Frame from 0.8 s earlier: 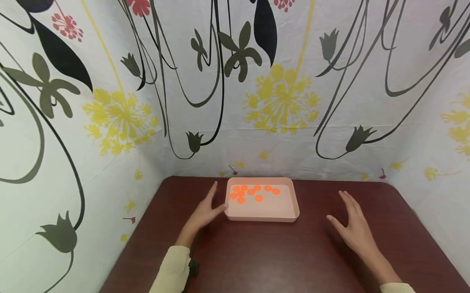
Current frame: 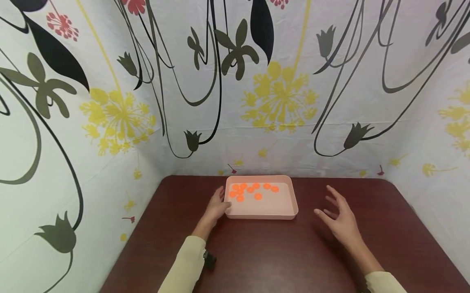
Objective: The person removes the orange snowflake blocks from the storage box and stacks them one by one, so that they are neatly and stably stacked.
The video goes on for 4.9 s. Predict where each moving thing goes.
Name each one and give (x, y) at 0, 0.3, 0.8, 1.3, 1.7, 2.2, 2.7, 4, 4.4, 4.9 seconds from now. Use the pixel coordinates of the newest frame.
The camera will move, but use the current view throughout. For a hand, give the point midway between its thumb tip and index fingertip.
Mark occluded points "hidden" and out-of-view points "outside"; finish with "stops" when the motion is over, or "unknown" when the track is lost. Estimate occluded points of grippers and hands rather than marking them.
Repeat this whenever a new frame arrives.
right hand: (325, 198) (322, 197) (315, 195) (303, 190) (298, 186) (292, 179) (285, 181) (283, 188) stops

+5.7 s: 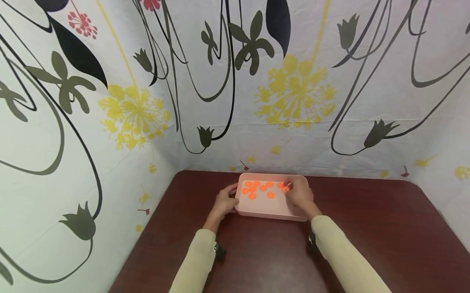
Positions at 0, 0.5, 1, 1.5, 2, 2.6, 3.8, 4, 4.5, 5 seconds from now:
orange snowflake block: (285, 190) (284, 190) (283, 185) (289, 181) (306, 182) (324, 194) stops
right hand: (290, 190) (291, 189) (290, 183) (295, 179) (312, 181) (331, 192) (334, 194) (334, 193) (330, 183) (311, 175)

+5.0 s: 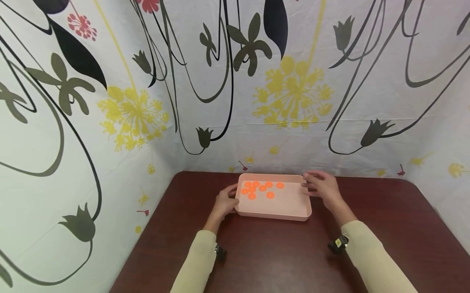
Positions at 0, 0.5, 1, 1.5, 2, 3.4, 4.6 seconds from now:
right hand: (309, 174) (291, 177) (288, 180) (285, 183) stops

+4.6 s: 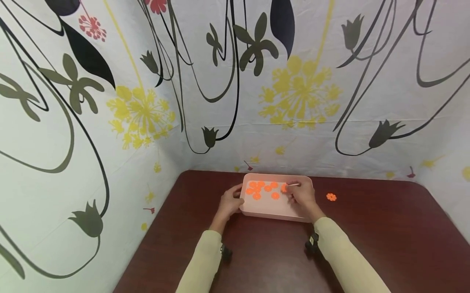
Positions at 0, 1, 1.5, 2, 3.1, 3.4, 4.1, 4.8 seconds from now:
orange snowflake block: (284, 189) (294, 184) (309, 184) (323, 185) (334, 194) (332, 195) stops
right hand: (291, 185) (301, 182) (316, 183) (331, 183) (341, 193) stops

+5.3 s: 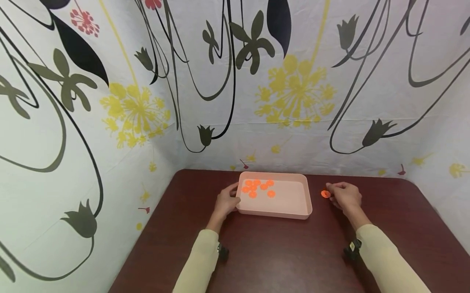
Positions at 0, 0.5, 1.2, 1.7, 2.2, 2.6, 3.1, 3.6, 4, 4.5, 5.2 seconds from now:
right hand: (333, 187) (321, 174) (300, 177) (289, 182) (281, 187) (279, 188) (276, 191) stops

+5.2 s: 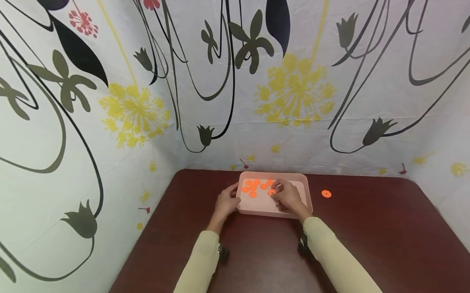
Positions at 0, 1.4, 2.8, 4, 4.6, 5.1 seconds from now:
orange snowflake block: (272, 192) (274, 190) (330, 188) (326, 192) stops
right hand: (276, 193) (281, 189) (337, 185) (333, 190) stops

